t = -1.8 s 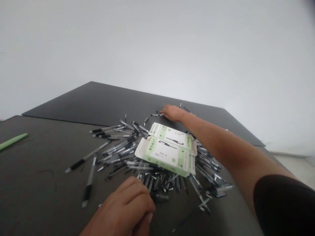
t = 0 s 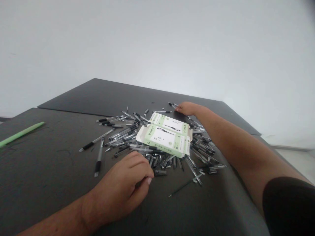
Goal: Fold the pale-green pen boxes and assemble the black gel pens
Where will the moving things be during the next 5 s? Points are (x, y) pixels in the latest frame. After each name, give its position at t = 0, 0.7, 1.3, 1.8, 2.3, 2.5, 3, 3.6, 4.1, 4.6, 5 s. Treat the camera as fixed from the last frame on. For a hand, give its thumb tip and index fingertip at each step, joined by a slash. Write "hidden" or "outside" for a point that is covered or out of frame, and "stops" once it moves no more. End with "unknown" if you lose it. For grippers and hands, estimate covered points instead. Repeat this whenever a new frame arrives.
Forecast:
pale-green pen box: hidden hidden (291, 211) (291, 211) (291, 211) (291, 211) (291, 211) (291, 211) (263, 177) (280, 192) (267, 182)
clear gel pen with black grip: (177, 109) (191, 105) (191, 155) (175, 172) (195, 149) (213, 128) (211, 135) hidden hidden hidden hidden
left hand: (147, 175)/(152, 182) (152, 176)/(156, 181) (169, 170)/(176, 148) (171, 183)/(168, 179) (161, 166)/(159, 165) (159, 166)/(158, 165) (161, 170)/(159, 169) (161, 171)/(159, 170) (164, 167)/(161, 166) (173, 163)/(170, 163) (170, 165)/(167, 165)
right hand: (175, 111)/(176, 113) (189, 108)/(185, 109) (201, 154)/(192, 153) (181, 182)/(168, 178) (204, 150)/(196, 146) (219, 133)/(214, 130) (217, 139)/(210, 136) (244, 139)/(236, 131) (248, 177)/(252, 159) (260, 183)/(263, 163) (257, 187)/(259, 165)

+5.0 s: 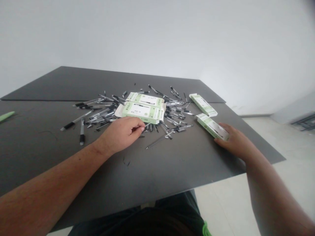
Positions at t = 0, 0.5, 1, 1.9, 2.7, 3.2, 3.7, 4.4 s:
pale-green pen box: (213, 127) (192, 106) (146, 107) (151, 101) (156, 103) (151, 105) (142, 102) (145, 109)
left hand: (142, 128)/(142, 130) (149, 124)/(149, 122) (125, 99)/(132, 98) (144, 120)/(138, 116) (144, 117)/(150, 117) (148, 120)/(149, 125) (159, 138)/(141, 124) (147, 120)/(144, 115)
right hand: (215, 138)/(219, 124) (194, 125)/(201, 102) (165, 119)/(156, 94) (166, 113)/(175, 91) (159, 116)/(164, 100) (156, 119)/(158, 103) (157, 128)/(147, 117) (156, 123)/(148, 123)

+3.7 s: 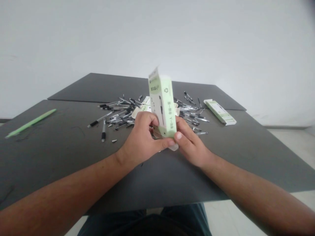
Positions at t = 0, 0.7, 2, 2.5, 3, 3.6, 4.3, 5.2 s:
pale-green pen box: (162, 106) (165, 113) (170, 123) (165, 141) (159, 120) (141, 118) (137, 116) (140, 120)
left hand: (174, 142)/(157, 127) (163, 123)/(160, 118) (156, 128)/(156, 102) (159, 132)/(163, 129) (150, 113)/(161, 112) (143, 104)/(149, 107) (139, 103)/(140, 103) (141, 106)/(143, 105)
right hand: (174, 132)/(164, 120) (172, 127)/(163, 126) (176, 120)/(171, 122) (170, 138)/(158, 123) (172, 132)/(162, 118) (166, 137)/(165, 133) (164, 144)/(164, 142) (164, 145)/(158, 142)

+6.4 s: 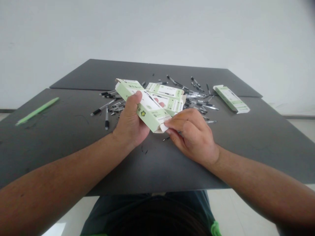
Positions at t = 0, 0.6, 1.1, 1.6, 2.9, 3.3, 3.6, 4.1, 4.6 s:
pale-green pen box: (144, 106) (144, 106) (145, 106) (149, 107) outside (279, 90) (262, 100) (256, 97) (263, 91)
pale-green pen box: (231, 99) (231, 99) (231, 99) (231, 99) (231, 99) (231, 99) (231, 99) (231, 99) (225, 95)
left hand: (147, 90)/(149, 92) (146, 91)/(147, 88) (152, 95)/(153, 95) (150, 93)/(161, 99) (154, 97)/(161, 100) (156, 101)/(163, 103) (159, 103)/(162, 104) (161, 102)/(163, 105) (161, 105)/(165, 106)
right hand: (169, 129)/(165, 126) (166, 137)/(165, 132) (169, 133)/(166, 133) (167, 136)/(167, 125) (283, 78)/(285, 79) unknown

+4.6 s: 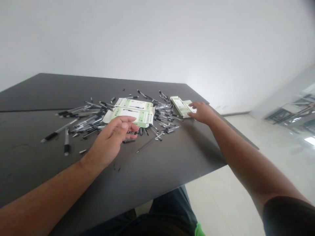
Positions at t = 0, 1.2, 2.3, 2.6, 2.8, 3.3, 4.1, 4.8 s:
pale-green pen box: (182, 107) (176, 104) (112, 104) (105, 107) (111, 111) (109, 118) (106, 128) (108, 130)
left hand: (128, 122)/(134, 121) (135, 126)/(139, 125) (123, 116)/(127, 110) (116, 113)/(126, 111) (115, 113)/(129, 109) (101, 118)/(138, 115) (109, 123)/(139, 113) (107, 114)/(131, 116)
right hand: (189, 113)/(189, 106) (189, 112)/(188, 109) (156, 112)/(152, 110) (147, 122)/(146, 120) (146, 129)/(146, 128) (142, 143)/(142, 143) (136, 151)/(141, 147) (134, 148)/(139, 146)

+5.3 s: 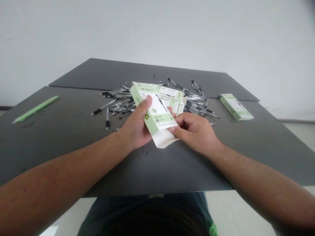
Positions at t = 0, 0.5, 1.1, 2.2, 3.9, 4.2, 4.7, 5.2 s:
pale-green pen box: (154, 113) (149, 108) (149, 109) (147, 105) (146, 104) (148, 106) (150, 107) (151, 107)
left hand: (147, 93)/(166, 100) (148, 90)/(161, 95) (148, 89)/(162, 92) (153, 90)/(158, 89) (149, 90)/(156, 88) (155, 94)/(164, 91) (158, 94)/(167, 90) (147, 87)/(164, 90)
right hand: (167, 129)/(172, 129) (175, 135)/(174, 130) (172, 134)/(167, 127) (172, 131)/(166, 128) (175, 131)/(166, 131) (169, 136)/(168, 134) (166, 140)/(165, 127) (171, 131)/(172, 122)

